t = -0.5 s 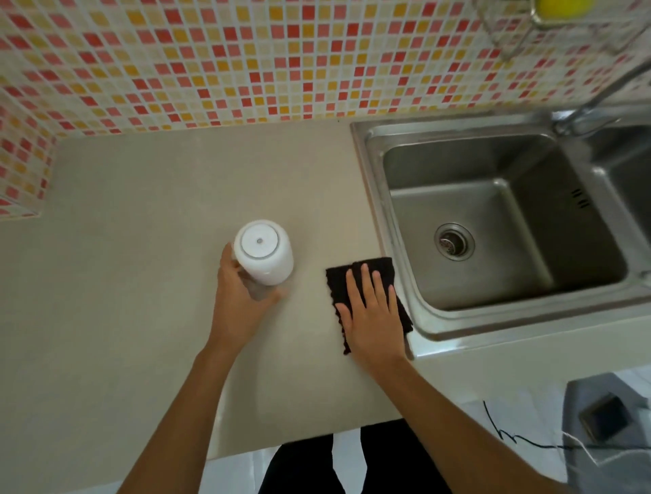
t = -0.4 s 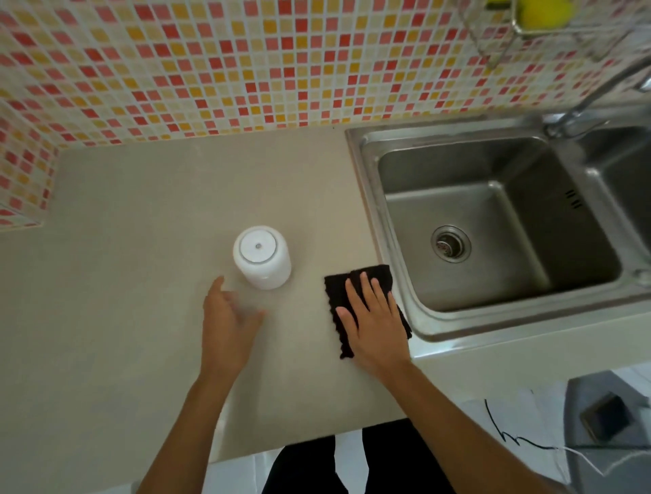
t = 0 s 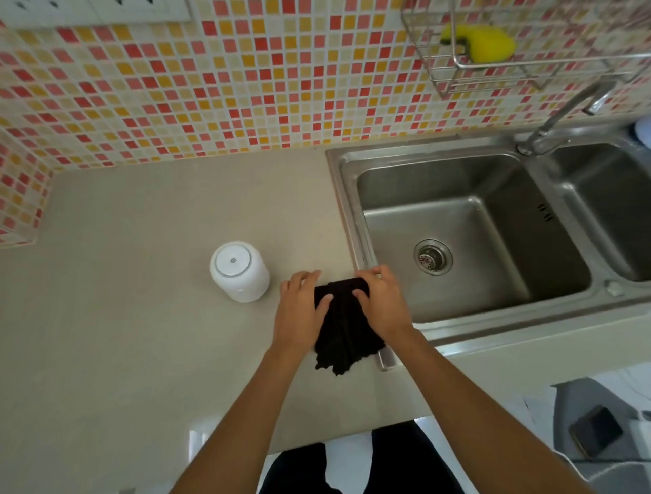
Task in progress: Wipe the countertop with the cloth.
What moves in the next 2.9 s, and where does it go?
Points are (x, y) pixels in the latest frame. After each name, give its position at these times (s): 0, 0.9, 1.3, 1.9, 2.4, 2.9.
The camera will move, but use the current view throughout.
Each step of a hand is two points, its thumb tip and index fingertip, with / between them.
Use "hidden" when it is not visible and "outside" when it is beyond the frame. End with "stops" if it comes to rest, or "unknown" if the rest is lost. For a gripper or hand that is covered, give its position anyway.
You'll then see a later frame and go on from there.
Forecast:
black cloth: (345, 326) (506, 214) (638, 84) (552, 39) (546, 46) (578, 35)
left hand: (328, 292)/(320, 271) (493, 208)/(478, 211) (622, 56)/(623, 44) (550, 2)/outside (493, 38)/(469, 19) (556, 14)/outside
right hand: (357, 289)/(357, 272) (537, 189)/(531, 180) outside outside (551, 47)/(541, 28) (607, 20)/(579, 31)

